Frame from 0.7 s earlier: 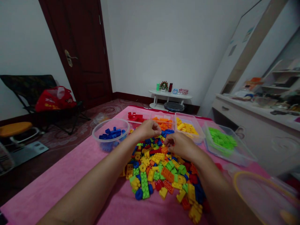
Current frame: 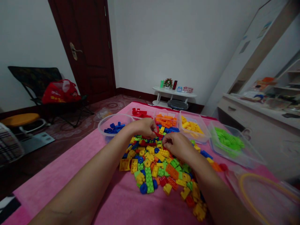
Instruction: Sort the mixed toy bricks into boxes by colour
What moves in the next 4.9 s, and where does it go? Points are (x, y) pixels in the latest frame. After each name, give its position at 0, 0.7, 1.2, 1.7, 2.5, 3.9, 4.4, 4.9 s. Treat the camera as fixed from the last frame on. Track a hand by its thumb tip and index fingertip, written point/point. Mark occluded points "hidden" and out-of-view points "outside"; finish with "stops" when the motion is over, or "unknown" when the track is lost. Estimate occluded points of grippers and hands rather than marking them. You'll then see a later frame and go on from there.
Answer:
bunch of red bricks: (158, 135) (164, 132) (168, 129) (157, 126) hidden (168, 127) (158, 118) hidden
left hand: (154, 137)/(155, 138) (153, 144)/(154, 141) (167, 130)/(172, 128) (162, 118)/(163, 117) (161, 127)/(163, 125) (167, 120)/(174, 124) (159, 111)/(163, 113) unknown
right hand: (168, 144)/(164, 145) (169, 146)/(168, 147) (172, 128)/(171, 128) (180, 121)/(177, 122) (171, 134)/(165, 129) (172, 126)/(170, 124) (186, 118)/(182, 120) (191, 119)/(188, 120)

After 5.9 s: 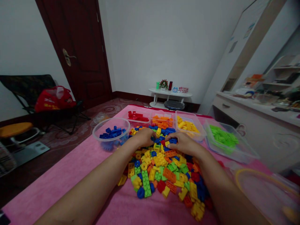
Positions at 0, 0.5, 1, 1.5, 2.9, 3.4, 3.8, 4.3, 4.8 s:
left hand: (153, 142)/(158, 138) (157, 134)/(159, 135) (157, 144)/(158, 139) (156, 141)/(158, 139) (137, 113)/(134, 117) (127, 142)/(127, 142) (127, 154)/(134, 153) (119, 163)/(122, 161) (125, 160)/(132, 159)
right hand: (169, 145)/(166, 141) (171, 139)/(167, 139) (165, 148)/(166, 146) (169, 136)/(168, 137) (154, 134)/(152, 135) (153, 139)/(150, 139) (139, 168)/(132, 168) (143, 195)/(140, 190) (142, 198)/(138, 196)

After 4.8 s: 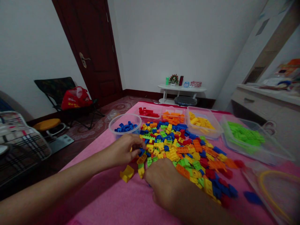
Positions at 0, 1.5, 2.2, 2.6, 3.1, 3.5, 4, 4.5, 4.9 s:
bunch of green bricks: hidden hidden (178, 127) (188, 127) (182, 124) (187, 125) (182, 136) (248, 117) hidden
left hand: (138, 152)/(144, 152) (150, 133)/(152, 134) (158, 130)/(159, 130) (173, 123)/(172, 124) (171, 123)/(172, 125) (162, 135)/(166, 133) (177, 124)/(176, 123) (177, 122)/(180, 122) (179, 133)/(180, 134)
right hand: (155, 187)/(151, 186) (192, 163)/(185, 155) (182, 127)/(181, 127) (193, 115)/(187, 120) (185, 118)/(186, 123) (190, 117)/(187, 120) (177, 121)/(175, 126) (253, 109)/(247, 113) (214, 131)/(215, 132)

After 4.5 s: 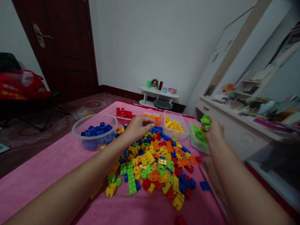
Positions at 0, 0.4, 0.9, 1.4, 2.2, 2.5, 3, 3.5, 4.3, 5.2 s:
bunch of green bricks: hidden hidden (148, 170) (151, 168) (154, 132) (158, 135) (183, 126) (203, 133) hidden hidden
left hand: (154, 125)/(156, 125) (155, 136)/(157, 137) (139, 178)/(153, 168) (143, 178)/(148, 168) (152, 132)/(153, 124) (154, 134)/(156, 128) (151, 137)/(155, 131) (150, 133)/(152, 130) (150, 140)/(153, 137) (155, 148)/(160, 145)
right hand: (209, 117)/(205, 119) (183, 134)/(184, 135) (168, 162)/(166, 155) (162, 169)/(161, 165) (158, 130)/(156, 129) (156, 130)/(155, 131) (185, 119)/(183, 121) unknown

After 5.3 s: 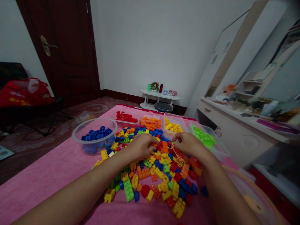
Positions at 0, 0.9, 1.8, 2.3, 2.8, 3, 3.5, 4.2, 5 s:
bunch of orange bricks: (174, 152) (155, 144) (151, 112) (156, 122) hidden hidden hidden hidden hidden
bunch of orange bricks: hidden hidden hidden hidden hidden hidden (143, 173) (154, 136) (141, 131)
left hand: (154, 148)/(159, 145) (153, 127)/(160, 138) (153, 106)/(153, 108) (173, 150)/(176, 145) unknown
right hand: (178, 144)/(174, 143) (155, 133)/(155, 125) (189, 116)/(185, 117) (184, 131)/(183, 133) (174, 135)/(172, 136) (167, 139)/(165, 140) (144, 177)/(146, 173) (155, 141)/(155, 139) (157, 138)/(155, 130)

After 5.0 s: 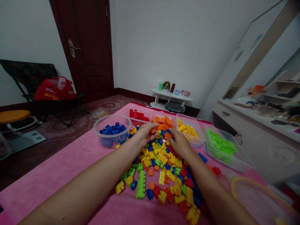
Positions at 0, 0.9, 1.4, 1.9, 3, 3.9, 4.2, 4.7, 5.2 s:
bunch of orange bricks: (155, 131) (156, 122) hidden hidden hidden hidden hidden hidden hidden
long orange brick: hidden hidden hidden hidden (171, 110) (166, 128) (163, 136) (162, 137) (165, 127)
left hand: (159, 125)/(157, 124) (160, 114)/(160, 116) unknown
right hand: (170, 139)/(168, 130) (196, 120)/(191, 120) (207, 117)/(201, 117) (209, 116)/(203, 117) (199, 124)/(196, 123) (177, 115)/(177, 111) (171, 132)/(168, 129) (170, 139)/(165, 135) (172, 133)/(171, 130)

